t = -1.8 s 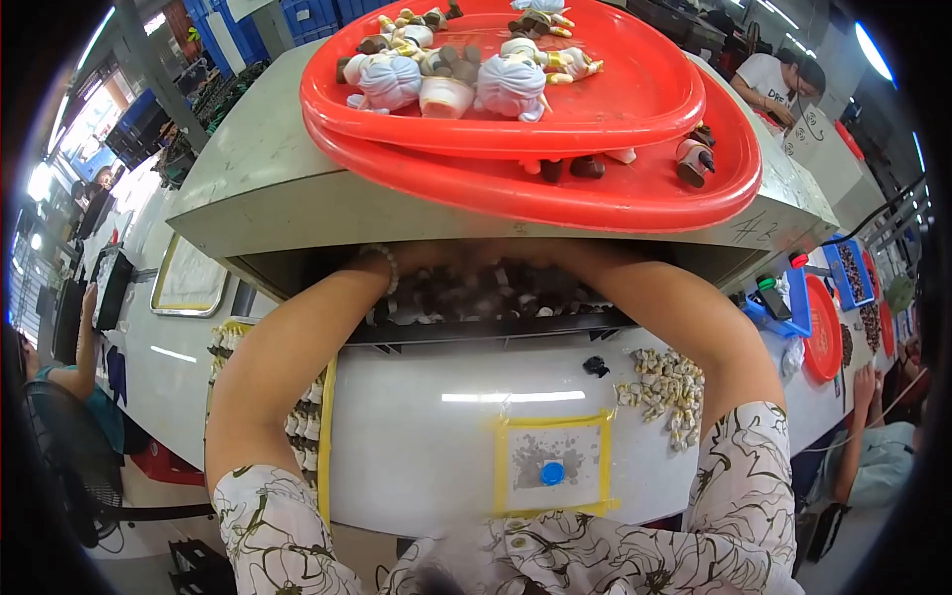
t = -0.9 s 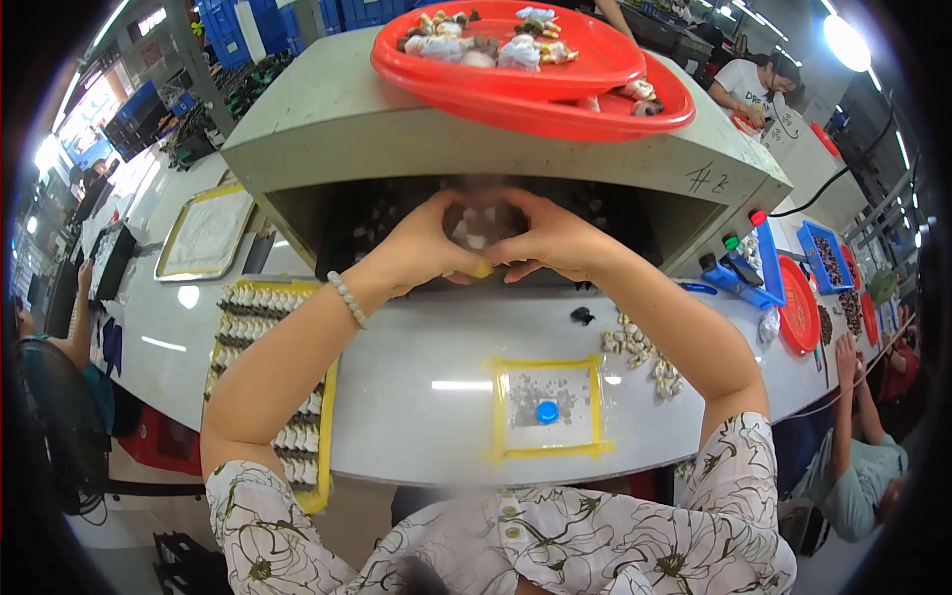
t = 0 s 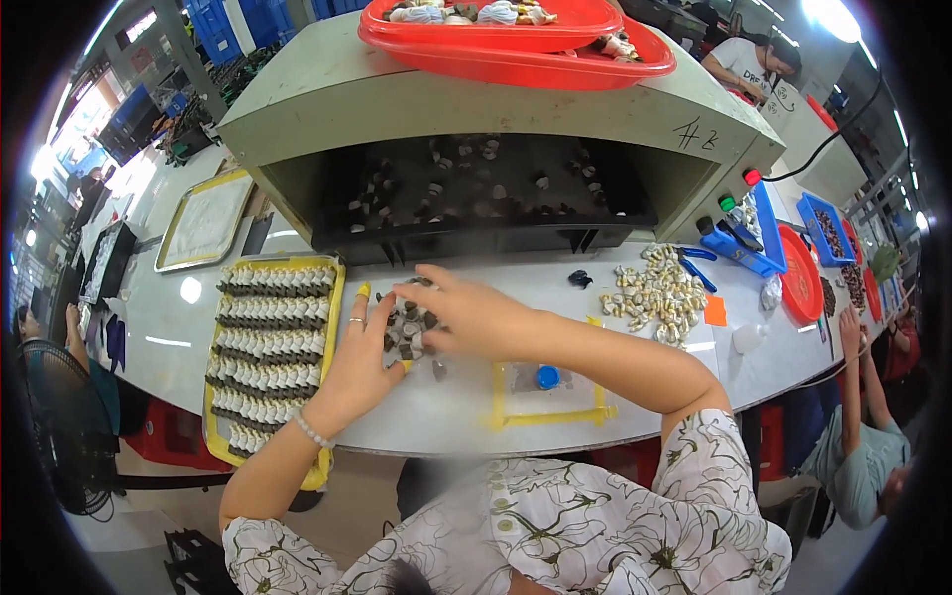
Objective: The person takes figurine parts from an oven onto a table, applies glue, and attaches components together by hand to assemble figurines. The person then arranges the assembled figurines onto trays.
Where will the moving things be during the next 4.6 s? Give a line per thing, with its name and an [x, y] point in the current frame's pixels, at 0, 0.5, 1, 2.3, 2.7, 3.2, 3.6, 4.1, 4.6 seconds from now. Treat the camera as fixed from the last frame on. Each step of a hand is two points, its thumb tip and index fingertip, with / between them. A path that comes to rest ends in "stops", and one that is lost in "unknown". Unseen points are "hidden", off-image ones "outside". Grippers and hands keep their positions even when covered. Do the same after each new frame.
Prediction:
handful of brown and white figurine parts: hidden hidden [496, 200] [488, 195] [484, 185] [425, 273] [400, 307] hidden hidden
left hand: [400, 360]/[387, 290] [442, 228]/[422, 217] [477, 244]/[486, 214] [476, 193]/[487, 175] [458, 174]/[464, 152] [417, 290]/[418, 255] [399, 351]/[394, 289] [399, 431]/[385, 393] [419, 416]/[420, 393]
right hand: [439, 335]/[405, 282] [569, 231]/[551, 188] [506, 226]/[493, 193] [488, 190]/[478, 171] [480, 181]/[469, 163] [437, 309]/[424, 244] [416, 321]/[403, 261] [618, 305]/[606, 290] [610, 325]/[605, 313]

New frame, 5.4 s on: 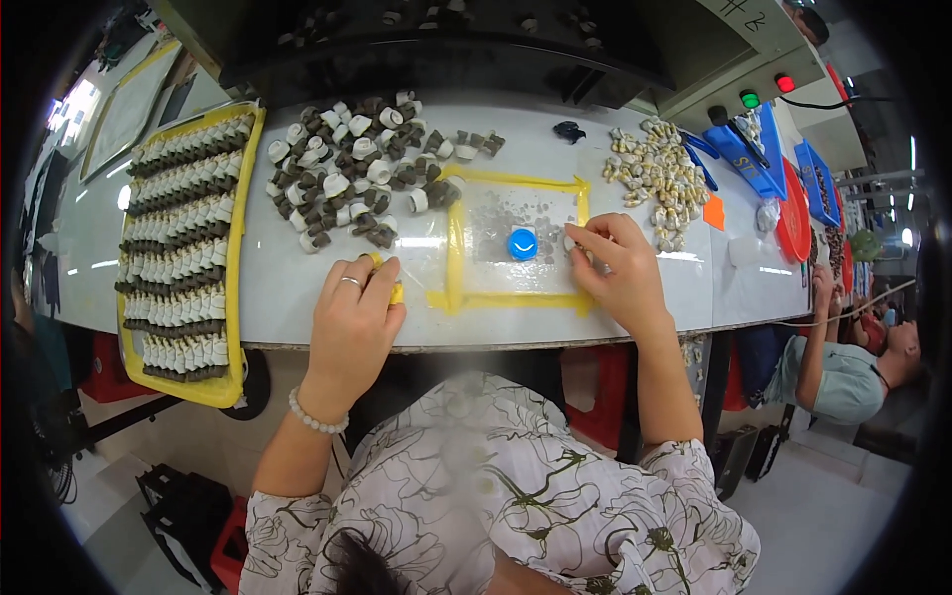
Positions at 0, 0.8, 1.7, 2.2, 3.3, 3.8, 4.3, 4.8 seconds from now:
brown and white figurine legs: hidden [474, 280] [487, 277] [493, 285] [388, 295] stops
white and gold figurine torso: [573, 241] [528, 240] [517, 264] [510, 279] [401, 274] stops
brown and white figurine legs: hidden hidden hidden hidden [385, 209] [443, 277] [497, 294] [495, 288]
white and gold figurine torso: hidden hidden hidden hidden [574, 267] [565, 258] [528, 243] [532, 257]
left hand: [385, 294]/[392, 261] [459, 298]/[466, 268] [468, 290]/[475, 264] [472, 296]/[480, 273] [375, 235]/[375, 208] [431, 297]/[431, 263] [484, 308]/[486, 282] [479, 302]/[486, 273]
right hand: [580, 253]/[577, 232] [540, 252]/[531, 239] [529, 283]/[515, 251] [515, 297]/[501, 267] [579, 279]/[576, 264] [564, 273]/[561, 245] [533, 259]/[527, 231] [537, 276]/[530, 243]

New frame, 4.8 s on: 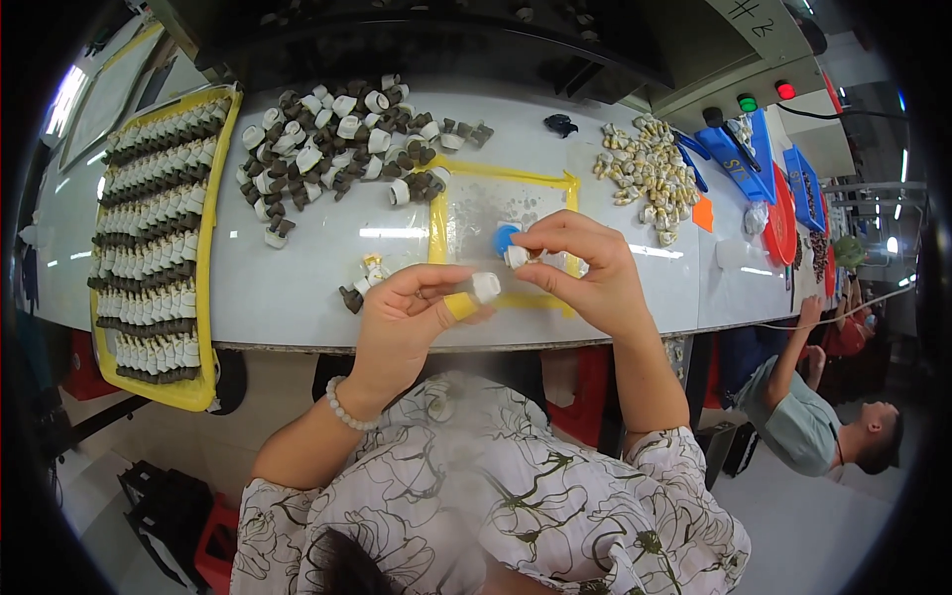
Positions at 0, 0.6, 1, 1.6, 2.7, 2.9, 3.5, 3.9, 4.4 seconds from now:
brown and white figurine legs: [479, 287] [482, 299] [336, 257] hidden [354, 288] stops
white and gold figurine torso: [519, 256] [499, 295] [356, 241] [366, 264] stops
brown and white figurine legs: [278, 234] [278, 234] [278, 234] [278, 234] [297, 245] [292, 249] [415, 308] [488, 300] [490, 311]
white and gold figurine torso: hidden hidden hidden [580, 272] [521, 243] [517, 242] [524, 239] [520, 291] [509, 308]
left hand: [461, 301]/[469, 271] [463, 309]/[472, 283] [334, 282]/[328, 251] [372, 313]/[356, 277] [289, 267]/[294, 224] [292, 271]/[289, 233] [412, 327]/[405, 278] [473, 316]/[478, 285] [472, 318]/[479, 292]
right hand: [523, 275]/[516, 240] [506, 312]/[495, 277] [640, 250]/[647, 235] [583, 275]/[579, 259] [528, 256]/[525, 234] [522, 254]/[520, 230] [530, 254]/[520, 229] [527, 305]/[520, 272] [514, 320]/[507, 290]

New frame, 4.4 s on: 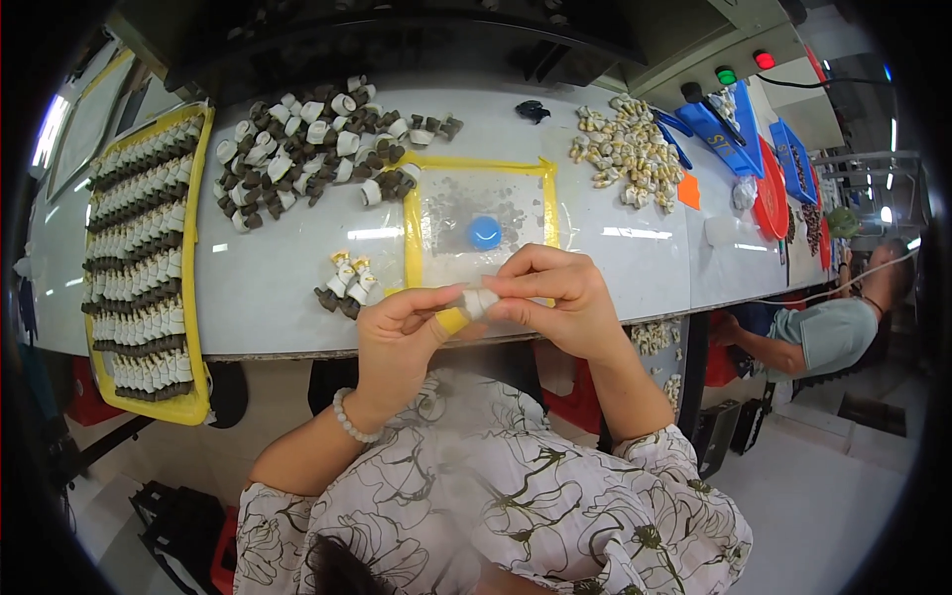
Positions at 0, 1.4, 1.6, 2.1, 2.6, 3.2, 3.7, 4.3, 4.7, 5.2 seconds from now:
white and gold figurine torso: [364, 277] [364, 277] [364, 277] [364, 277] [364, 277] [364, 277] [364, 277] [364, 277] [342, 273] [354, 274]
brown and white figurine legs: [469, 305] [313, 288] [313, 288] [313, 288] [313, 288] [313, 288] [313, 288] [313, 288] hidden hidden
white and gold figurine torso: [486, 300] [323, 259] [323, 259] [323, 259] [323, 259] [323, 259] [323, 259] [323, 259] [317, 248] [334, 254]
brown and white figurine legs: hidden [257, 218] [260, 249] [250, 255] [391, 290] [452, 290] [438, 301] [300, 285] hidden hidden
white and gold figurine torso: hidden [542, 234] [519, 237] [490, 230] [495, 226] [478, 281] [458, 295] [388, 276] [345, 265] [304, 253]
left hand: [451, 313]/[456, 287] [255, 242]/[245, 210] [258, 262]/[254, 229] [259, 265]/[245, 242] [382, 310]/[382, 258] [431, 304]/[438, 268] [415, 318]/[419, 284] [300, 305]/[293, 274] [370, 329]/[324, 278] [364, 311]/[323, 264]
right hand: [493, 313]/[483, 283] [549, 245]/[543, 221] [529, 248]/[523, 225] [503, 236]/[494, 221] [504, 238]/[498, 219] [490, 294]/[476, 259] [465, 312]/[449, 279] [396, 296]/[370, 272] [393, 290]/[367, 272] [401, 303]/[380, 283]

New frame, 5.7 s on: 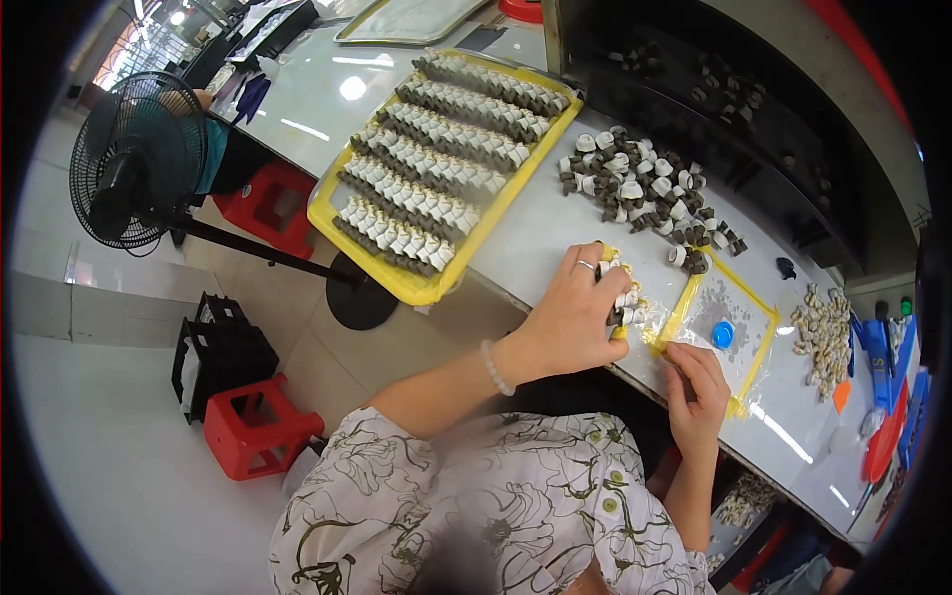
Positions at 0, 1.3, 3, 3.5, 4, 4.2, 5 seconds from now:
brown and white figurine legs: [620, 315] [333, 202] [335, 195] [335, 195] hidden hidden hidden
white and gold figurine torso: [638, 308] [343, 187] [346, 180] [346, 180] hidden hidden hidden
brown and white figurine legs: [617, 300] [325, 195] [327, 190] [327, 190] hidden hidden hidden
white and gold figurine torso: [632, 293] [335, 180] [338, 175] [338, 175] hidden hidden hidden
white and gold figurine torso: hidden hidden [797, 341] [795, 335] [752, 357] [748, 363] [726, 334]
left hand: [615, 332]/[623, 285] [312, 183]/[312, 170] [635, 315]/[660, 296] [692, 349]/[707, 333] [668, 330]/[679, 312] [678, 341]/[690, 322] [682, 339]/[692, 323]

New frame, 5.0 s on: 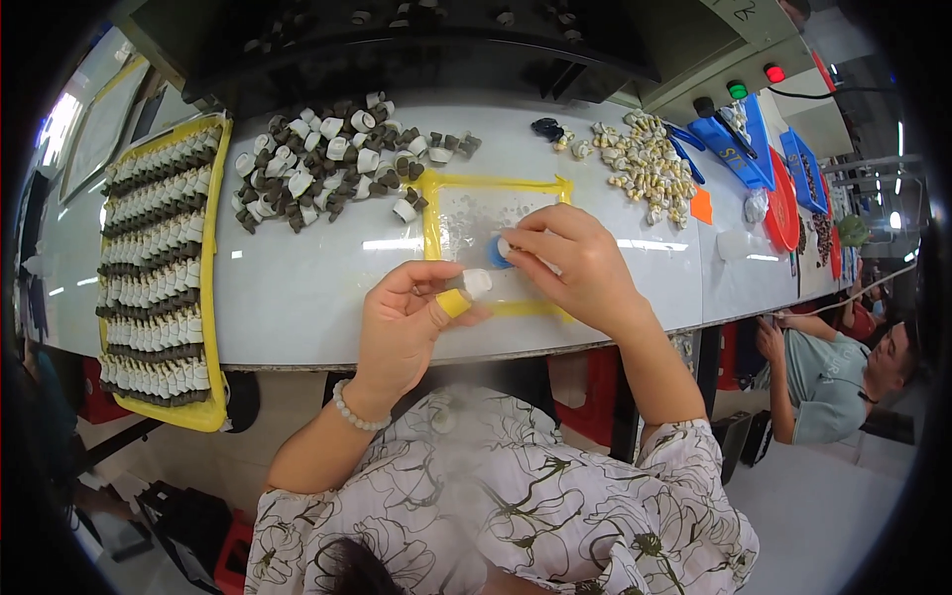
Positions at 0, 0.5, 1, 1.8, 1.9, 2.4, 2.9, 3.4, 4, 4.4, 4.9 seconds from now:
brown and white figurine legs: [470, 283] [475, 285] [467, 303] hidden hidden hidden [347, 297] stops
white and gold figurine torso: [507, 245] [501, 277] [487, 297] hidden hidden hidden [358, 270] stops
brown and white figurine legs: [409, 205] [409, 205] [409, 205] [394, 211] [393, 212] [384, 215] [446, 303] [472, 287] [482, 302] [317, 268] [339, 292]
white and gold figurine torso: hidden hidden hidden [579, 236] [585, 240] [545, 245] [511, 247] [511, 278] [498, 299] [331, 250] [339, 267]
white and gold figurine torso: hidden hidden hidden [591, 189] [591, 189] [591, 189] [591, 189] [591, 189] [591, 189] [593, 187] [582, 211]
left hand: [451, 292]/[456, 264] [458, 291]/[463, 266] [442, 312]/[444, 287] [412, 229]/[419, 207] [418, 232]/[426, 215] [392, 250]/[396, 192] [423, 304]/[434, 272] [444, 295]/[459, 268] [463, 309]/[472, 285] [323, 291]/[321, 268] [320, 299]/[314, 276]
right hand: [517, 261]/[510, 242] [512, 289]/[504, 260] [533, 283]/[525, 261] [586, 252]/[582, 232] [590, 255]/[588, 235] [562, 257]/[559, 231] [525, 256]/[508, 235] [521, 293]/[510, 258] [508, 316]/[495, 283] [593, 205]/[595, 185] [588, 222]/[585, 203]

